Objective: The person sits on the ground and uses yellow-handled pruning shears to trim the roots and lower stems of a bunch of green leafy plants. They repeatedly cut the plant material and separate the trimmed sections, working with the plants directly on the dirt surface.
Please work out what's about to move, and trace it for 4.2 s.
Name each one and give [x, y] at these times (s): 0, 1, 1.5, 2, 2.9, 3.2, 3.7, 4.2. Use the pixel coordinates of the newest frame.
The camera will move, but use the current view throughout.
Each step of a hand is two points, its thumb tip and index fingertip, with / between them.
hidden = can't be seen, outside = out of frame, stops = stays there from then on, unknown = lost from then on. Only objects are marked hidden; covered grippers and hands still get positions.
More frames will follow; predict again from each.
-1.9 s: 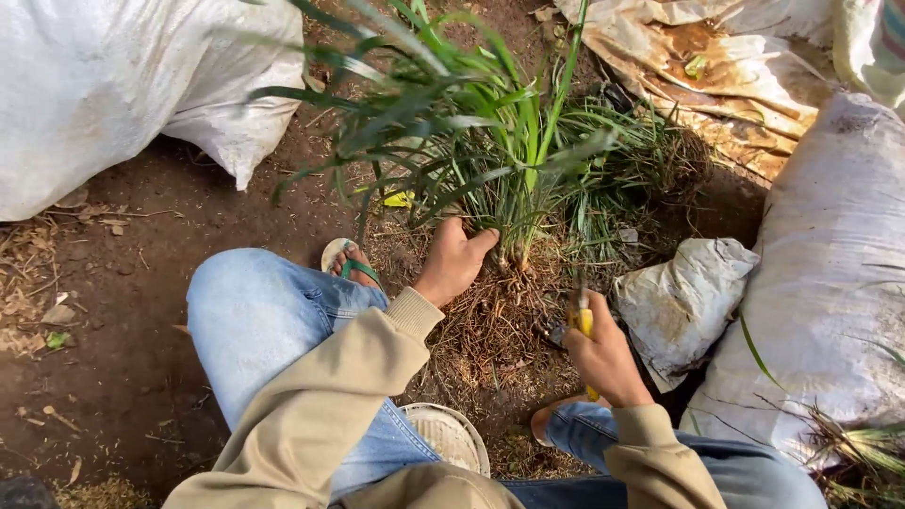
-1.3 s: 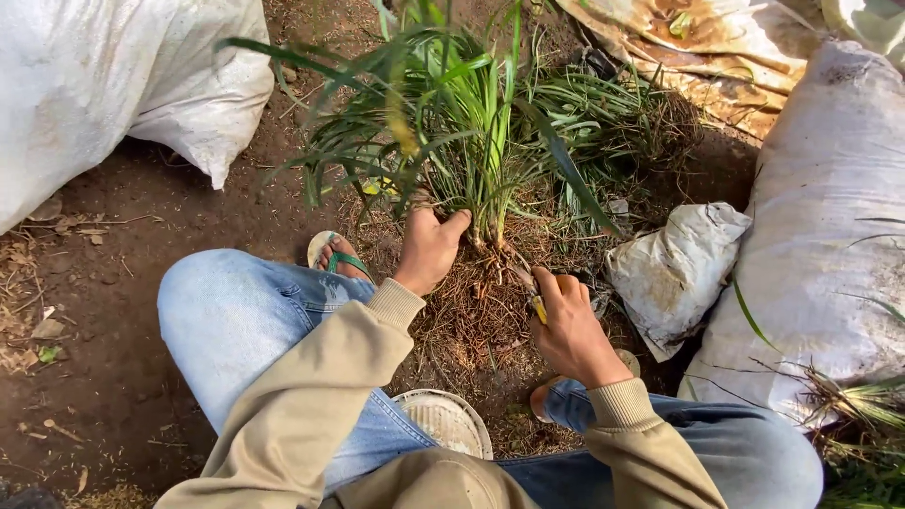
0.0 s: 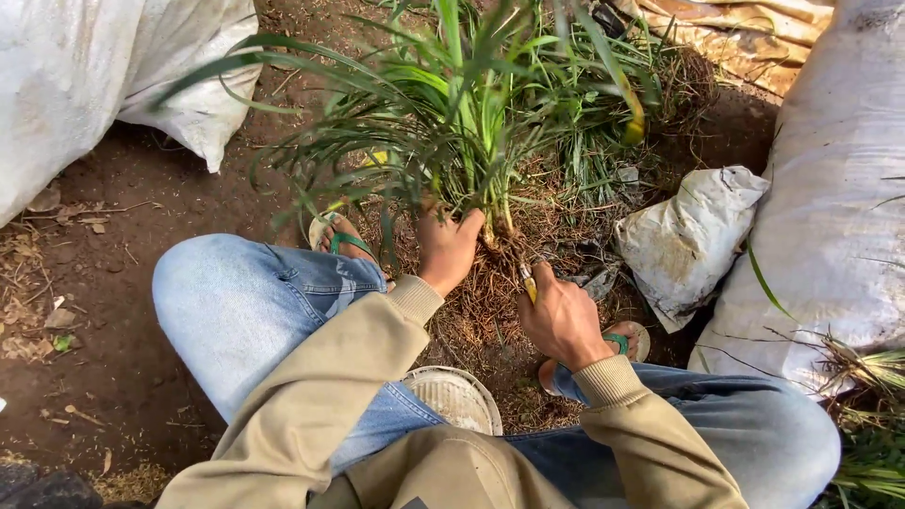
yellow-handled pruning shears: [529, 284] [580, 256] [657, 251] [851, 354] [613, 258] [599, 261] [674, 252] [576, 260]
bunch of long green leafy plants: [474, 141] [546, 179] [511, 153] [529, 145] [574, 169] [562, 181] [630, 193] [518, 170]
small clump of green leafy stalks: hidden hidden [638, 213] outside hidden hidden hidden hidden
left hand: [473, 213]/[470, 217] [546, 244]/[520, 253] [509, 210]/[521, 208] [500, 237]/[502, 200] [528, 233]/[501, 218] [536, 266]/[524, 282] [521, 287]/[525, 290] [530, 247]/[522, 252]
right hand: [534, 296]/[540, 272] [541, 263]/[556, 237] [612, 238]/[635, 227] outside [560, 249]/[587, 237] [562, 258]/[586, 236] [634, 237]/[664, 235] [540, 258]/[548, 250]

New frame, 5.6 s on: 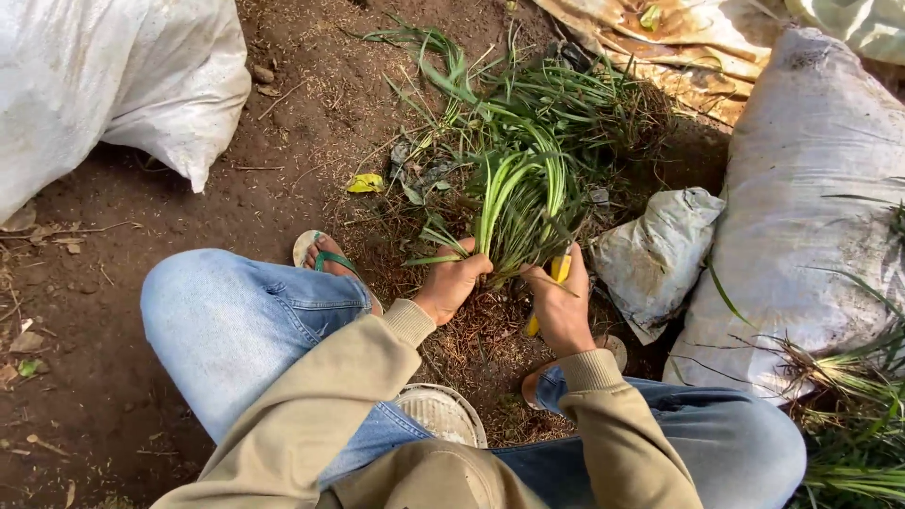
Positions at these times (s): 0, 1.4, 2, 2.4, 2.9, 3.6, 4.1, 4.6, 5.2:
yellow-handled pruning shears: [559, 269] [598, 263] [596, 266] [552, 266] [557, 267] [640, 255] [554, 258] [559, 282] [558, 292]
bunch of long green leafy plants: [520, 209] [492, 215] [480, 208] [486, 218] [509, 204] [592, 199] [513, 198] [338, 148] [872, 331]
small clump of green leafy stalks: hidden [573, 194] [613, 176] hidden hidden hidden hidden hidden hidden
left hand: [495, 270]/[491, 244] [502, 247]/[501, 250] [498, 267]/[490, 247] [518, 268]/[498, 250] [522, 272]/[522, 272] [481, 232]/[487, 229] [522, 253]/[515, 277] [404, 157]/[393, 175] [775, 507]/[824, 477]
right hand: [524, 269]/[543, 255] [556, 251]/[572, 233] [573, 256]/[592, 232] [533, 263]/[532, 244] [523, 256]/[541, 254] [614, 239]/[634, 229] [527, 256]/[545, 232] [548, 286]/[559, 276] [547, 301]/[560, 290]

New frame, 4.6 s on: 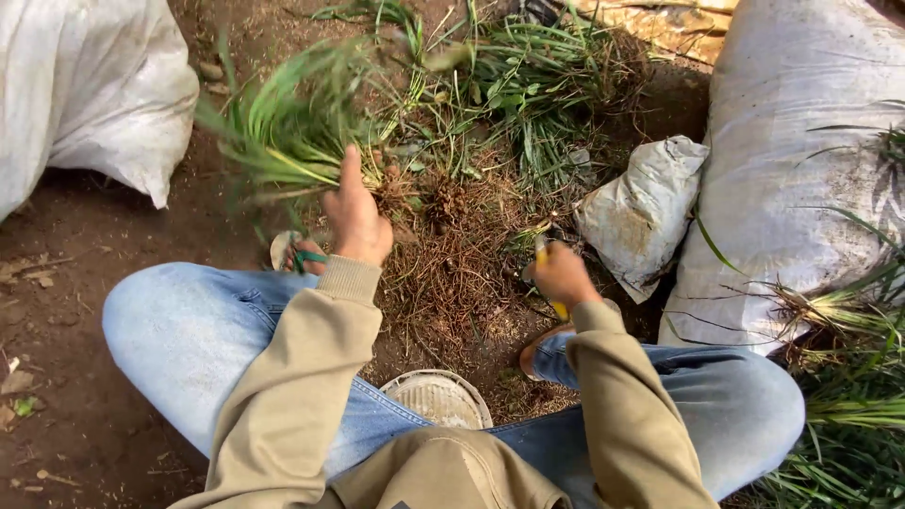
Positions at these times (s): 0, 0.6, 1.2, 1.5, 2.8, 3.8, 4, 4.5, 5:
yellow-handled pruning shears: [543, 259] [542, 269] [491, 296] [503, 250] [603, 222] [526, 291] [502, 299] [483, 296] [469, 259]
bunch of long green leafy plants: [304, 141] [858, 272] stops
thin plant with brown tuber root ball: [450, 201] [450, 201] [450, 201] [450, 201] [450, 201] [450, 201] [450, 201] [445, 215] [430, 152]
left hand: [360, 146]/[354, 166] [764, 472]/[813, 436] [394, 238]/[391, 232] [362, 209]/[350, 200] [408, 214]/[405, 217] [402, 230]/[411, 232] [406, 220]/[408, 218] [429, 211]/[430, 210] [413, 172]/[415, 198]
right hand: [531, 264]/[543, 252] [532, 279]/[544, 267] [480, 311]/[483, 296] [491, 264]/[487, 255] [573, 231]/[575, 231] [531, 308]/[531, 297] [502, 306]/[514, 299] [489, 306]/[488, 291] [456, 274]/[476, 241]

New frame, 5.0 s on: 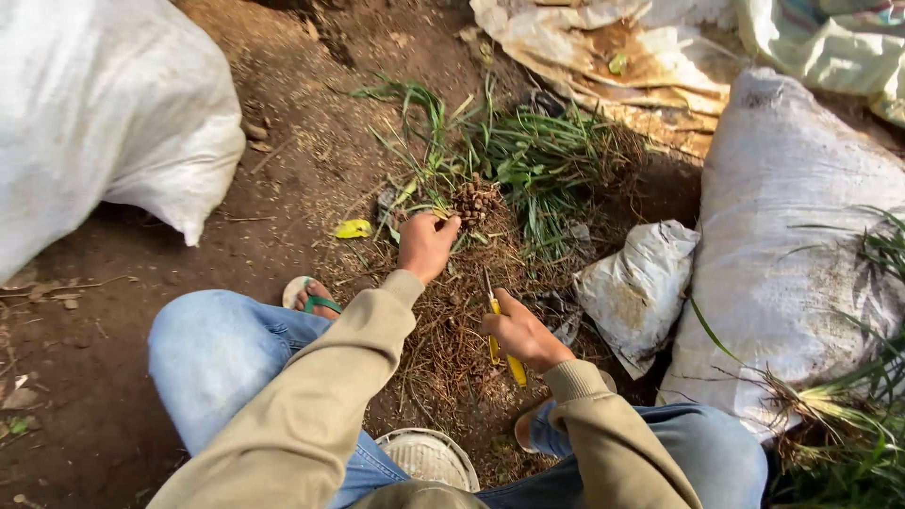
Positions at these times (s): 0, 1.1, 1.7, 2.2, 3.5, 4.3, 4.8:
yellow-handled pruning shears: [495, 308] [496, 328] [499, 330] [500, 333] [505, 329] [510, 325] [504, 321]
thin plant with brown tuber root ball: [471, 204] [481, 272] [455, 253] [480, 275] [480, 271] [483, 265] [482, 262]
left hand: [451, 220]/[449, 244] [459, 306]/[456, 306] [433, 283]/[440, 295] [453, 297]/[456, 304] [447, 292]/[450, 303] [462, 293]/[462, 301] [465, 284]/[456, 281]
right hand: [483, 321]/[501, 292] [491, 346]/[492, 323] [495, 345]/[493, 312] [499, 351]/[493, 325] [505, 345]/[498, 310] [507, 340]/[505, 327] [508, 339]/[502, 308]

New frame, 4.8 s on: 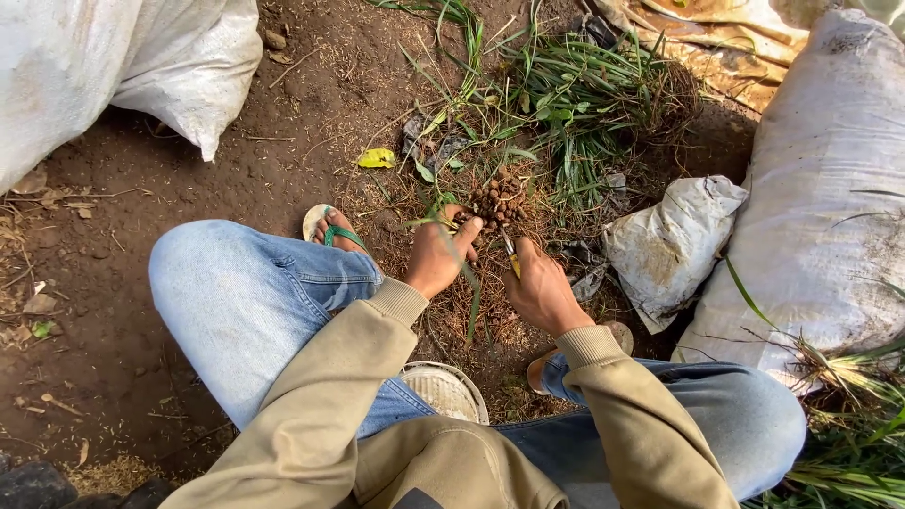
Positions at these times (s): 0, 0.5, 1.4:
right hand: [519, 279]/[514, 249] [514, 265]/[518, 242] [501, 288]/[485, 250]

